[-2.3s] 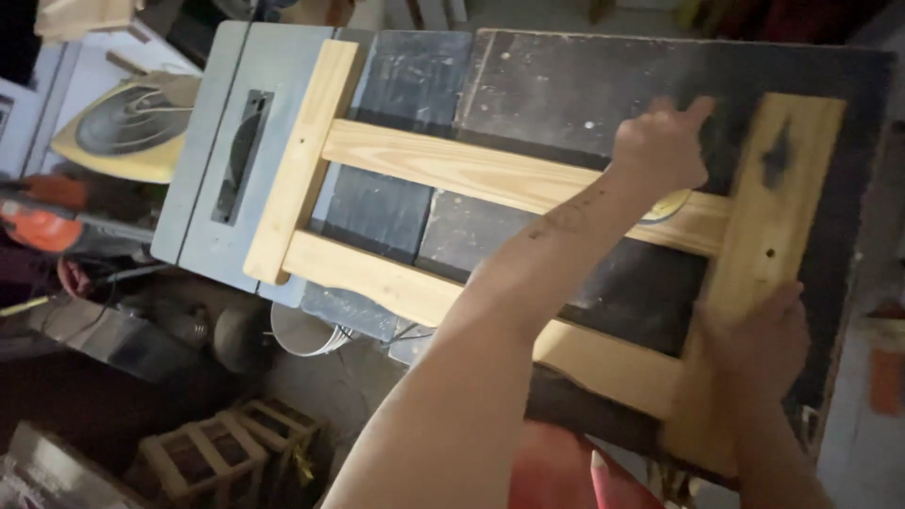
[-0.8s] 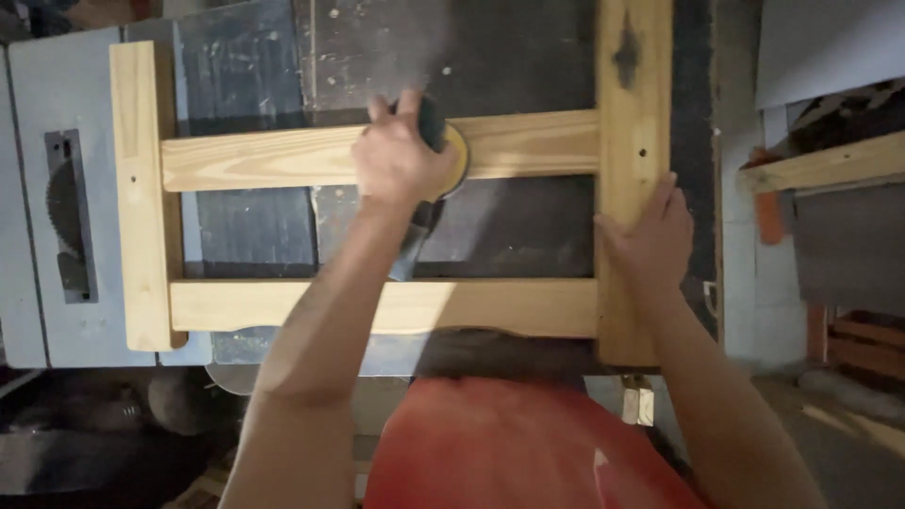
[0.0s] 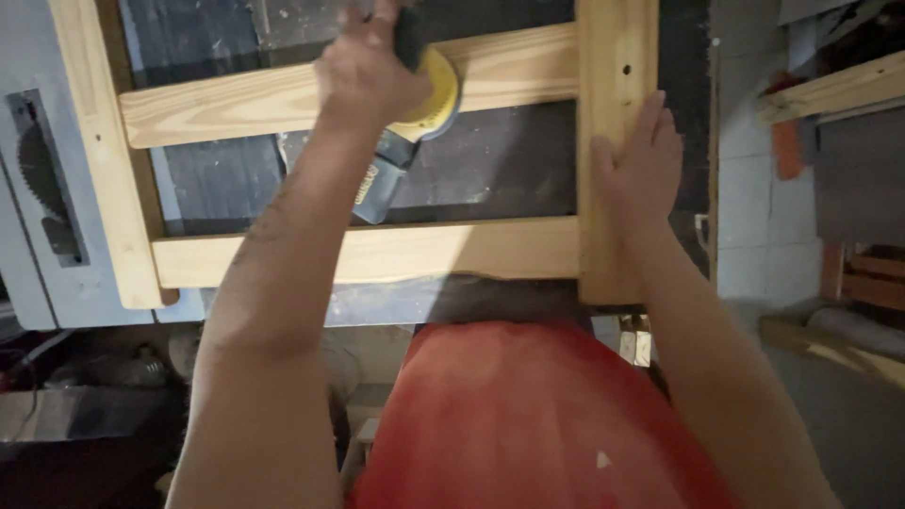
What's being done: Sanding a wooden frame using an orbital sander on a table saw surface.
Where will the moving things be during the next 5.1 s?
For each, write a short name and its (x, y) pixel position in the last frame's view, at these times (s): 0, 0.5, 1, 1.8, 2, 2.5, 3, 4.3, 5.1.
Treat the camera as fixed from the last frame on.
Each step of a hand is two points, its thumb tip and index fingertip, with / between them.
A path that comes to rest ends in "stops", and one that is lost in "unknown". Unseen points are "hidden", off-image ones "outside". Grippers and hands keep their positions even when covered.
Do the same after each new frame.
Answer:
yellow and black orbital sander: (420, 91) (256, 111) (172, 322) outside (222, 494) (193, 456) (302, 367) (266, 352) (391, 327)
light wooden frame: (353, 113) (353, 113) (315, 123) (374, 102) (387, 101) (351, 168) (390, 224) stops
left hand: (424, 67)/(400, 8) (246, 90)/(204, 47) (202, 331)/(135, 302) outside (246, 506)/(178, 489) (220, 469)/(152, 441) (322, 384)/(279, 340) (262, 358)/(228, 316) (418, 356)/(380, 288)
right hand: (606, 139)/(663, 94) (572, 148)/(615, 82) (505, 112)/(536, 28) (544, 153)/(609, 92) (537, 174)/(612, 126) (437, 199)/(502, 174) (538, 235)/(560, 198) (561, 250)/(571, 210) (557, 251)/(568, 211)

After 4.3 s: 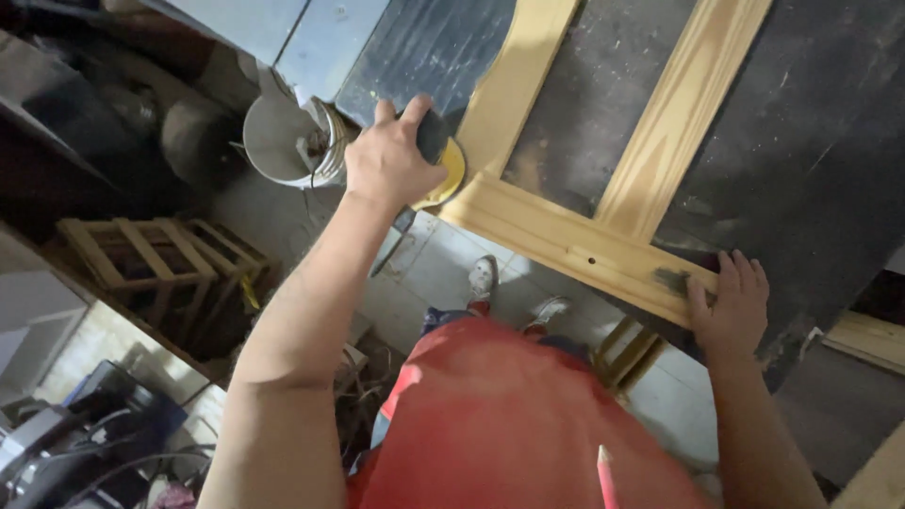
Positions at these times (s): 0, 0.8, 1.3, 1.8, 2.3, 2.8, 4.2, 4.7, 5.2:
yellow and black orbital sander: (436, 165) (586, 227) (434, 162) (531, 204) (553, 252) (423, 173) (431, 168) (454, 168) (526, 178)
left hand: (434, 166)/(430, 106) (589, 267)/(611, 187) (438, 159)/(426, 99) (544, 227)/(541, 158) (559, 274)/(572, 222) (420, 176)/(413, 117) (431, 174)/(421, 128) (448, 174)/(448, 119) (541, 179)/(526, 127)

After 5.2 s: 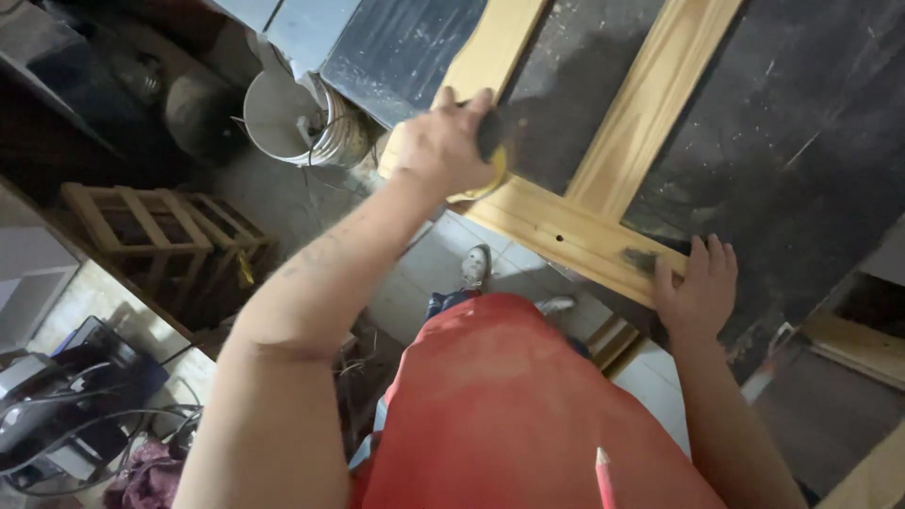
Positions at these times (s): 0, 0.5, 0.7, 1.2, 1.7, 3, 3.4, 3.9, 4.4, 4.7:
yellow and black orbital sander: (488, 153) (627, 233) (584, 217) (439, 146) (449, 156) (382, 164) (382, 155) (400, 158) (416, 153) (421, 166)
left hand: (501, 154)/(491, 103) (631, 254)/(650, 195) (569, 238)/(607, 183) (431, 157)/(440, 95) (457, 161)/(446, 115) (385, 174)/(377, 117) (386, 163)/(377, 105) (401, 171)/(394, 114) (413, 166)/(409, 106) (420, 174)/(416, 115)

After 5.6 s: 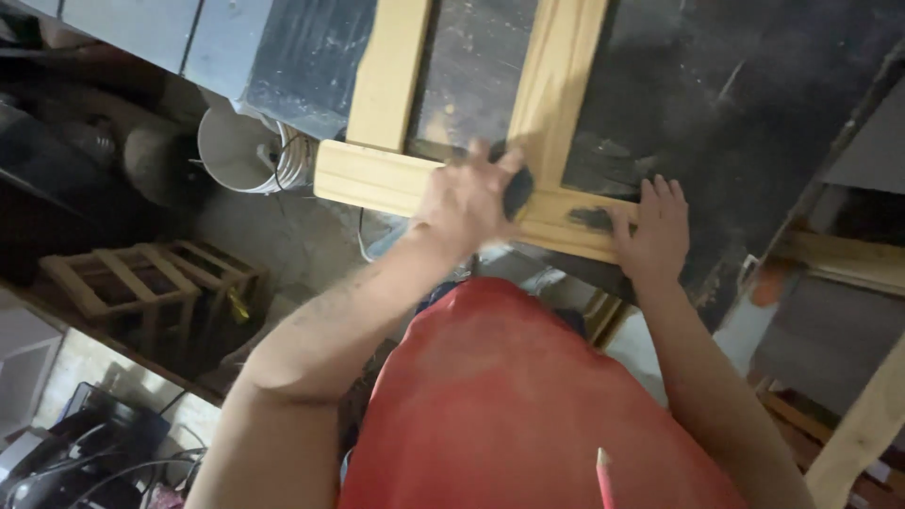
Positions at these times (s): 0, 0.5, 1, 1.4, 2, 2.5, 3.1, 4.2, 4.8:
yellow and black orbital sander: (515, 191) (610, 237) (404, 180) (456, 181) (601, 244) (367, 200) (429, 237) (384, 176) (561, 231)
left hand: (514, 232)/(524, 156) (590, 257)/(623, 200) (409, 201)/(378, 136) (456, 203)/(440, 136) (577, 268)/(617, 205) (375, 229)/(344, 163) (460, 285)/(435, 233) (384, 175)/(366, 131) (539, 257)/(556, 189)
right hand: (616, 206)/(648, 181) (624, 265)/(672, 206) (617, 272)/(666, 211) (617, 268)/(667, 209) (622, 271)/(661, 207) (602, 267)/(610, 199) (606, 274)/(617, 198) (591, 268)/(606, 199) (595, 268)/(607, 200)

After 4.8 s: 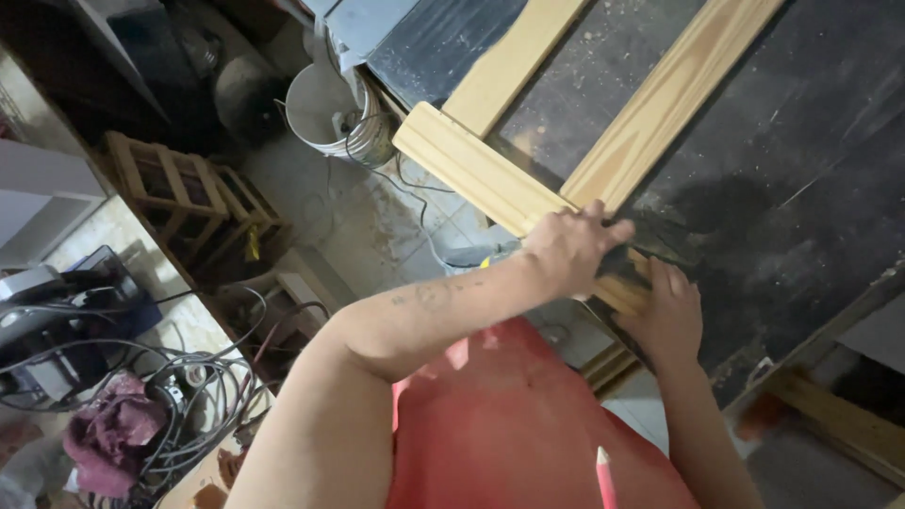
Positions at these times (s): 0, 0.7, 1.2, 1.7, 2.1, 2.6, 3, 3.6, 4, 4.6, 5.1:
yellow and black orbital sander: (611, 263) (432, 124) (421, 93) (396, 60) (375, 48) (485, 92) (502, 117) (417, 135) (406, 147) (459, 49) (434, 169)
light wooden frame: (633, 130) (669, 49) (688, 57) (706, 98) (733, 85) (735, 84) (740, 108) (656, 160) (644, 163) stops
left hand: (582, 280)/(620, 225) (432, 143)/(433, 89) (421, 110)/(420, 62) (398, 86)/(391, 26) (377, 77)/(367, 9) (479, 122)/(488, 56) (501, 144)/(494, 83) (420, 157)/(420, 104) (407, 162)/(414, 114) (461, 36)/outside (437, 192)/(423, 132)
right hand: (619, 317)/(653, 259) (641, 189)/(607, 119) (642, 204)/(608, 151) (620, 183)/(620, 159) (609, 184)/(624, 128) (694, 155)/(709, 71) (796, 149)/(787, 84) (693, 228)/(729, 173) (556, 179)/(587, 105) (534, 160)/(568, 101) (537, 167)/(565, 102)

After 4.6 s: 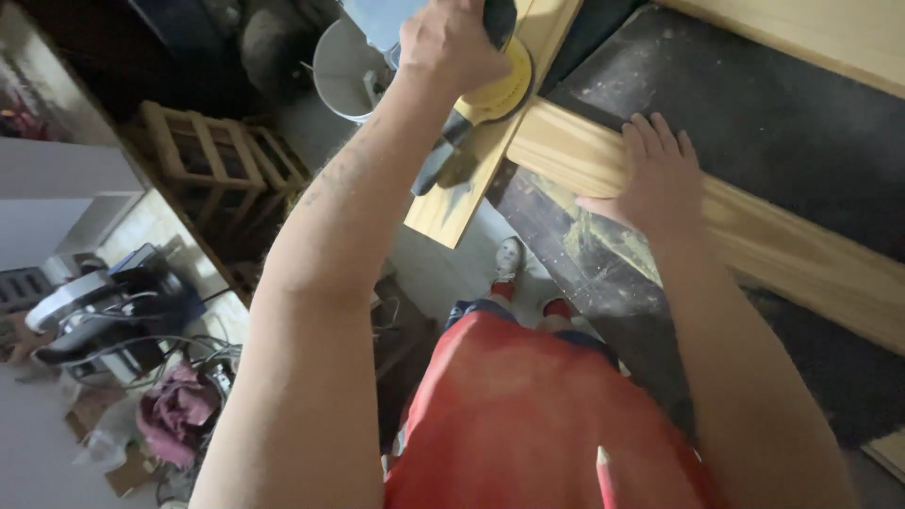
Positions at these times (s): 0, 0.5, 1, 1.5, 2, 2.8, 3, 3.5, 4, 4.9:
yellow and black orbital sander: (492, 73) (455, 228) (460, 82) outside outside (433, 165) (456, 109) outside outside (448, 205)
left hand: (494, 58)/outside (457, 254)/(443, 184) (464, 95)/(460, 19) outside unknown
right hand: (576, 203)/(627, 126) (579, 210)/(623, 133) (579, 205)/(624, 137) (576, 208)/(623, 141) (580, 212)/(625, 142) (578, 211)/(619, 138) (577, 199)/(621, 138) (582, 196)/(622, 130) (579, 193)/(620, 129) (573, 210)/(614, 139)

